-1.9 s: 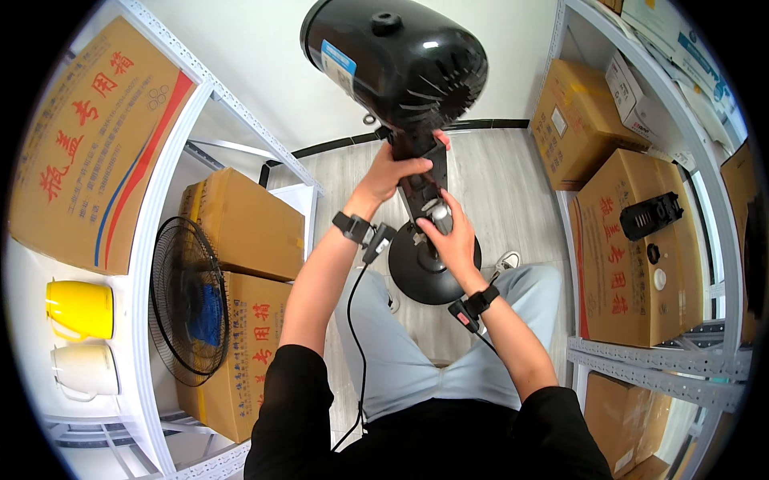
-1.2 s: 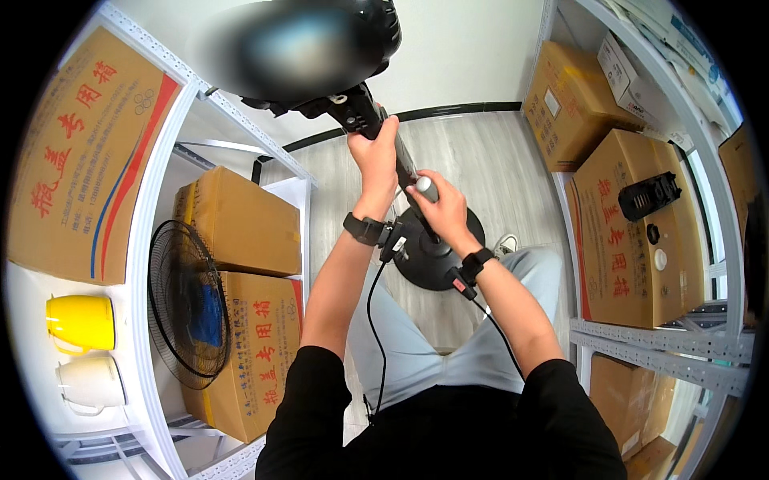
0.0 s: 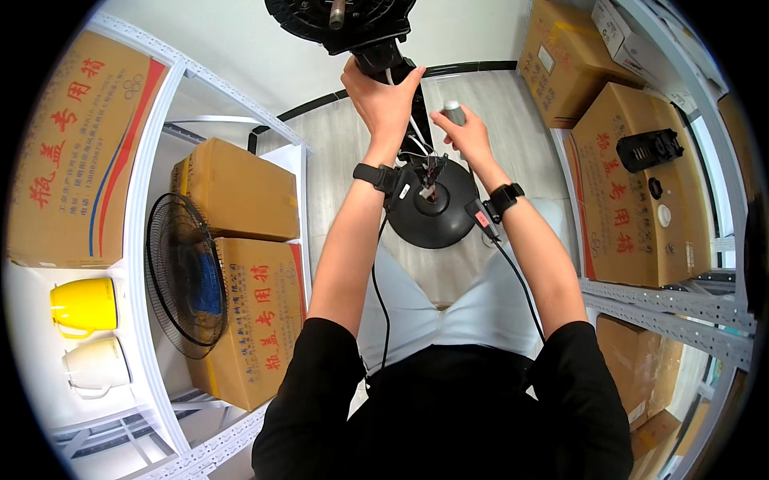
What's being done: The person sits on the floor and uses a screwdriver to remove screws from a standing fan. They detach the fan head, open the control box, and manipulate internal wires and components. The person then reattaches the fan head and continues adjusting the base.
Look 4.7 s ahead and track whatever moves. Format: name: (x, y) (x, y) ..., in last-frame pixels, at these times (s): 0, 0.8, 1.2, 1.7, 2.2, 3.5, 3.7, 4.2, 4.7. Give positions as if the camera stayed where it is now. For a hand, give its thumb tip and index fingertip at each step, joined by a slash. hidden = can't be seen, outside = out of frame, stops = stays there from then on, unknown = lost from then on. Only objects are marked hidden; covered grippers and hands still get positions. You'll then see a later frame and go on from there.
gray and white screwdriver: (454, 115) (480, 167) (452, 167) (446, 177) (443, 180) (435, 183) stops
left hand: (422, 71)/(367, 57) (424, 154)/(416, 150) (424, 157)/(424, 153) (417, 158)/(418, 155) (420, 159)/(418, 155) (428, 160)/(420, 156) (426, 160)/(421, 156) (428, 161)/(428, 153) (427, 160)/(426, 150)
right hand: (432, 115)/(441, 119) (511, 171)/(502, 164) (475, 184)/(469, 176) (465, 195)/(463, 188) (461, 196)/(459, 191) (439, 200)/(440, 201) (448, 194)/(428, 205) (449, 190)/(432, 205) (447, 191)/(426, 202)

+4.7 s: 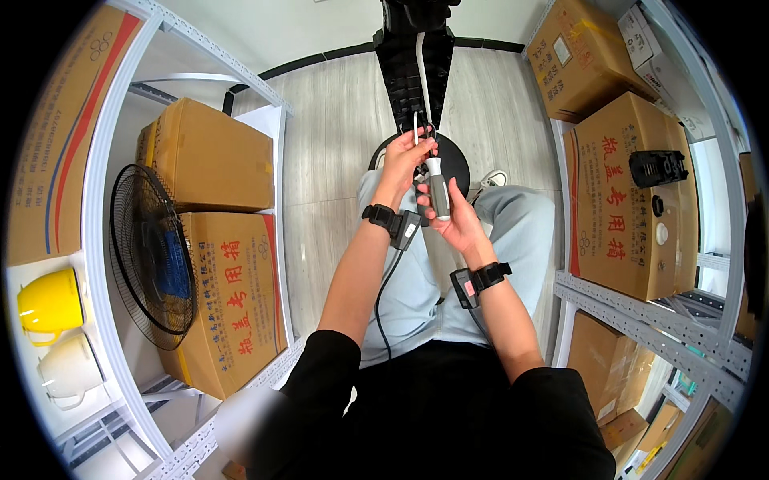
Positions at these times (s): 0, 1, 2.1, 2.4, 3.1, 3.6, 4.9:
gray and white screwdriver: (434, 167) (437, 166) (440, 166) (436, 168) (435, 172) (440, 169) (495, 184)
left hand: (431, 139)/(430, 128) (434, 140)/(435, 128) (434, 140)/(436, 127) (433, 139)/(435, 127) (432, 139)/(436, 128) (429, 137)/(437, 129) (395, 138)/(401, 136)
right hand: (451, 177)/(426, 187) (454, 175)/(431, 186) (449, 172)/(440, 181) (448, 173)/(434, 180) (450, 171)/(429, 181) (445, 175)/(438, 181) (500, 194)/(489, 195)

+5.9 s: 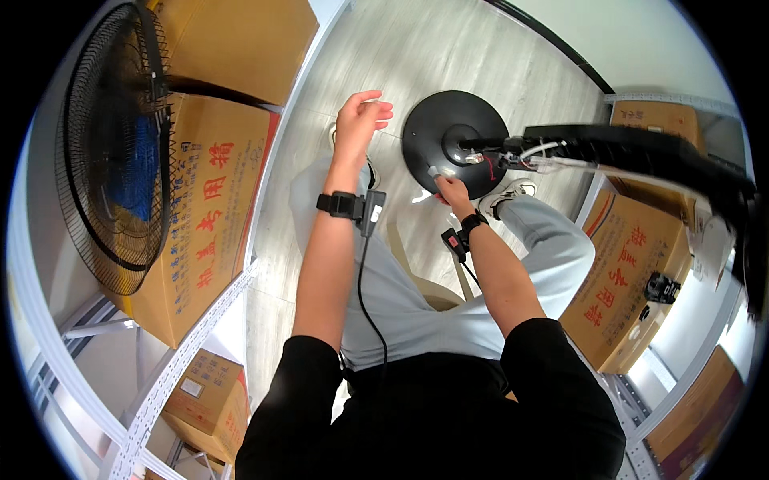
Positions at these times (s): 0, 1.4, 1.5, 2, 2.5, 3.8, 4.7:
gray and white screwdriver: (436, 175) (420, 157) (424, 158) (446, 159) (500, 213) (517, 241) (521, 247)
small metal screw: hidden hidden hidden hidden (494, 154) (516, 174) (522, 178)
left hand: (378, 102)/(380, 94) (381, 87)/(386, 78) (385, 83)/(391, 75) (411, 85)/(414, 76) (488, 146)/(494, 141) (513, 166)/(520, 169) (513, 167)/(524, 173)
right hand: (437, 177)/(436, 185) (421, 161)/(421, 169) (425, 162)/(425, 169) (455, 178)/(452, 173) (504, 246)/(503, 226) (524, 271)/(515, 251) (511, 274)/(530, 258)

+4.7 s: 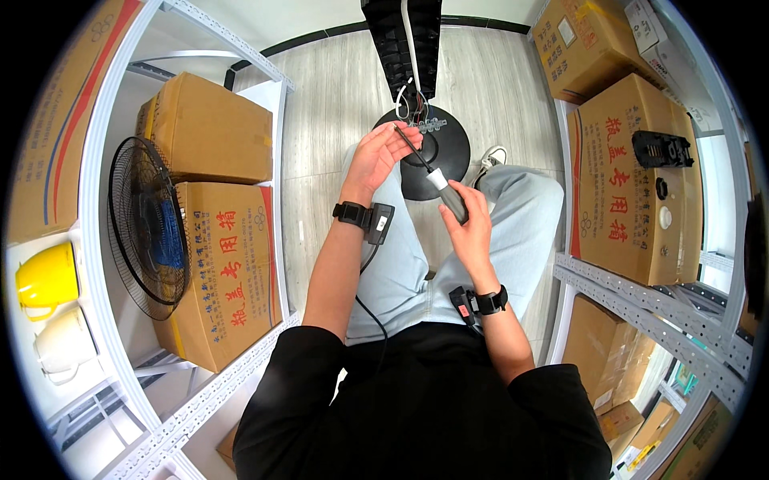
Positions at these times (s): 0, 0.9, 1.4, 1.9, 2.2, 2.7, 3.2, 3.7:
gray and white screwdriver: (436, 179) (437, 179) (415, 167) (423, 190) (410, 178) stops
left hand: (388, 125)/(405, 125) (380, 122)/(392, 124) (407, 138)/(419, 142) (425, 155)/(440, 161) (409, 146)/(425, 146) stops
right hand: (445, 208)/(453, 184) (458, 198)/(447, 188) (423, 193)/(431, 171) (440, 163)/(445, 156) (624, 206)/(628, 209) (652, 262)/(654, 264) stops

